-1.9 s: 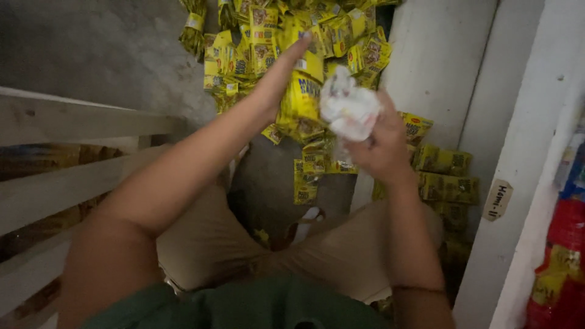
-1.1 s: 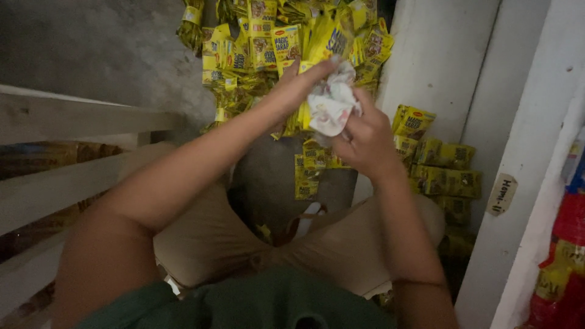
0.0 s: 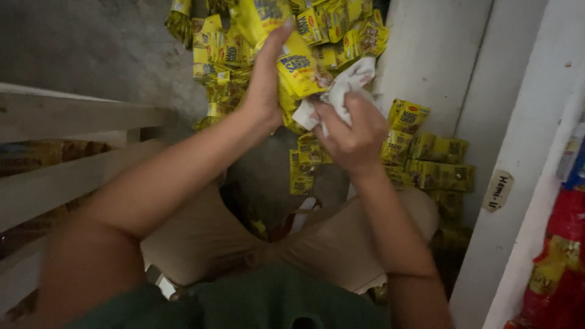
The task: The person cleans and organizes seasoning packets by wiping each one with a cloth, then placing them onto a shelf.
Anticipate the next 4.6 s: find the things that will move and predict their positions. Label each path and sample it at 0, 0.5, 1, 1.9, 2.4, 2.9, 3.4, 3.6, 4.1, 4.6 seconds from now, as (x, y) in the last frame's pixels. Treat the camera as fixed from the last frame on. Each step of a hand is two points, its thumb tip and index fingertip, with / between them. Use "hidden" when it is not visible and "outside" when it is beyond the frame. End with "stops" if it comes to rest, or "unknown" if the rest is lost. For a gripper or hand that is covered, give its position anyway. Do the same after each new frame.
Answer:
white crumpled cloth: (342, 93) (353, 103) (333, 100) (323, 112) (318, 116) (334, 97) (378, 81) (356, 78) (370, 63) (365, 65)
yellow Magic Sarap packet bundle: (285, 48) (294, 57) (289, 51) (295, 53) (298, 56) (311, 74) (330, 88) (325, 99) (323, 102) (308, 110)
left hand: (288, 27)/(300, 31) (286, 8)/(311, 24) (262, 5)/(291, 17) (263, 10)/(296, 25) (283, 16)/(308, 33) (314, 32)/(334, 50) (312, 41)/(338, 76) (320, 47)/(355, 74) (316, 51)/(350, 78) (335, 94)/(324, 83)
right hand: (319, 115)/(319, 101) (322, 120)/(329, 110) (311, 119)/(314, 100) (308, 123)/(323, 99) (307, 126)/(316, 105) (331, 119)/(336, 99) (344, 107)/(361, 81) (338, 108)/(347, 82) (353, 93)/(361, 68) (354, 83)/(365, 61)

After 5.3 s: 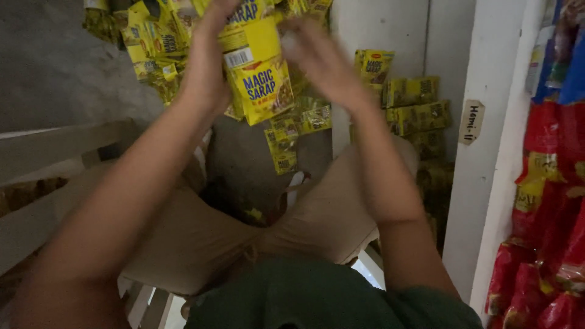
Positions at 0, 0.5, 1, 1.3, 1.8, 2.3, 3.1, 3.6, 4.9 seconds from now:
white crumpled cloth: (291, 44) (231, 42) (227, 54) (232, 55) (227, 62) (230, 57) (222, 47) outside outside
yellow Magic Sarap packet bundle: (251, 53) (357, 5) (404, 26) (409, 27) (402, 47) (427, 64) (541, 139) stops
yellow Magic Sarap packet bundle: hidden hidden hidden hidden hidden hidden (305, 66) (308, 27) (304, 93)
left hand: (229, 13)/(252, 9) outside (181, 13)/(220, 6) (188, 12)/(226, 4) (188, 17)/(226, 13) (193, 17)/(213, 19) (194, 26)/(205, 1) outside/(269, 0) (295, 61)/(317, 56)
right hand: (286, 52)/(290, 20) outside outside outside/(416, 9) (397, 33)/(429, 35) (379, 27)/(387, 22) (306, 71)/(288, 57) (310, 21)/outside (337, 26)/outside

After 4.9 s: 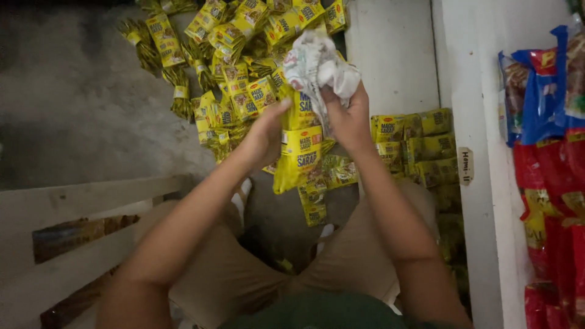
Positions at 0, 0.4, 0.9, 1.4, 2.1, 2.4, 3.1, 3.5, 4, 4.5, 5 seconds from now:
white crumpled cloth: (318, 73) (318, 78) (319, 77) (310, 97) (305, 127) (322, 129) (333, 116) (340, 101) (324, 110) (344, 91) (323, 95)
yellow Magic Sarap packet bundle: (300, 137) (293, 141) (293, 132) (291, 135) (295, 112) (289, 114) (291, 120) (291, 127) (293, 128) (305, 120) (305, 121)
left hand: (292, 115)/(308, 114) (293, 99)/(308, 114) (278, 68)/(325, 91) (271, 72)/(315, 90) (265, 71)/(300, 82) (258, 66)/(304, 81) (266, 71)/(314, 90) (275, 80)/(314, 99) (277, 85)/(309, 102) (310, 124)/(296, 95) (312, 125)/(293, 81)
right hand: (319, 93)/(326, 72) (330, 101)/(326, 91) (325, 98)/(348, 72) (309, 112)/(327, 84) (304, 142)/(320, 100) (312, 144)/(312, 117) (314, 139)/(318, 115) (325, 112)/(334, 90) (318, 119)/(324, 90) (335, 104)/(343, 79) (323, 109)/(326, 80)

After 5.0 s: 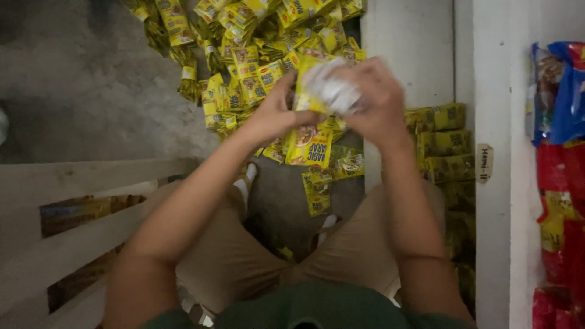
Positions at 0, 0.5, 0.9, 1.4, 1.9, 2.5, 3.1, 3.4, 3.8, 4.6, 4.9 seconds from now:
white crumpled cloth: (333, 87) (351, 84) (333, 110) (316, 121) (332, 103) (302, 117) (343, 77) (345, 79) (339, 76) (319, 95) (333, 79)
yellow Magic Sarap packet bundle: (313, 114) (325, 80) (292, 62) (305, 64) (316, 72) (287, 69) (294, 79) (295, 77) (290, 68) (279, 65) (271, 67)
left hand: (320, 118)/(301, 72) (305, 53)/(328, 47) (261, 26)/(309, 30) (278, 34)/(320, 38) (287, 38)/(313, 33) (247, 36)/(281, 41) (281, 44)/(309, 53) (291, 47)/(314, 53) (276, 43)/(297, 49) (294, 57)/(316, 62) (271, 48)/(299, 52)
right hand: (332, 101)/(336, 71) (344, 99)/(346, 69) (329, 123)/(326, 89) (320, 132)/(312, 96) (324, 121)/(321, 91) (306, 119)/(306, 94) (335, 81)/(345, 58) (331, 78)/(345, 60) (331, 86)/(330, 64) (314, 98)/(310, 88) (324, 88)/(320, 76)

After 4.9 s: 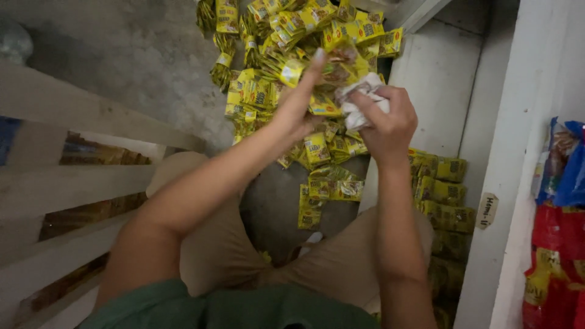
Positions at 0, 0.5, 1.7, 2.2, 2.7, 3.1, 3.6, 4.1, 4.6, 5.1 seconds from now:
white crumpled cloth: (364, 101) (360, 119) (378, 112) (377, 116) (361, 125) (355, 126) (367, 110) (351, 124) (332, 137) (328, 151)
yellow Magic Sarap packet bundle: (306, 78) (318, 75) (341, 89) (338, 97) (320, 109) (315, 107) (309, 101) (300, 125) (298, 128) (299, 131)
left hand: (316, 60)/(332, 71) (337, 78)/(336, 77) (333, 129)/(336, 75) (344, 135)/(331, 78) (333, 142)/(319, 92) (328, 137)/(316, 94) (311, 112)/(309, 94) (311, 128)/(308, 123) (298, 136)/(298, 119) (295, 142)/(291, 116)
right hand: (352, 108)/(354, 96) (358, 128)/(366, 108) (367, 128)/(377, 92) (366, 122)/(372, 92) (349, 126)/(352, 97) (338, 136)/(336, 103) (352, 119)/(359, 88) (334, 136)/(338, 107) (326, 155)/(324, 127) (324, 156)/(324, 133)

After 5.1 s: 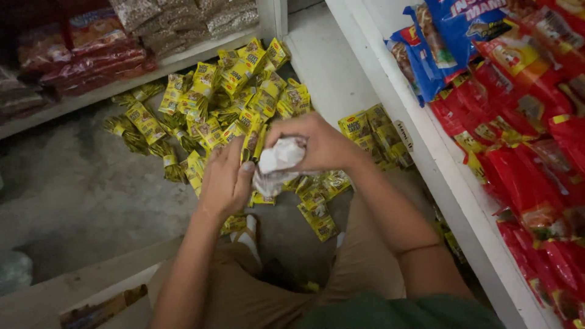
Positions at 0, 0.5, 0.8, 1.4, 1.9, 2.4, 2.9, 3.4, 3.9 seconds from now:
white crumpled cloth: (279, 163) (285, 141) (277, 163) (276, 149) (271, 163) (290, 117) (259, 150) (249, 153) (281, 128)
yellow Magic Sarap packet bundle: (253, 148) (253, 147) (250, 160) (249, 153) (247, 164) (256, 177) (256, 182) (248, 179) (247, 153)
left hand: (250, 160)/(243, 135) (244, 159)/(248, 137) (242, 162)/(248, 150) (251, 173)/(243, 147) (260, 179)/(240, 152) (271, 194)/(252, 173) (271, 187)/(255, 160) (262, 173)/(241, 152) (247, 159)/(232, 145)
right hand: (277, 168)/(269, 147) (281, 147)/(280, 126) (275, 175)/(263, 153) (270, 165)/(265, 140) (260, 173)/(243, 149) (287, 125)/(277, 104) (257, 164)/(242, 145) (249, 159)/(236, 148) (266, 148)/(264, 127)

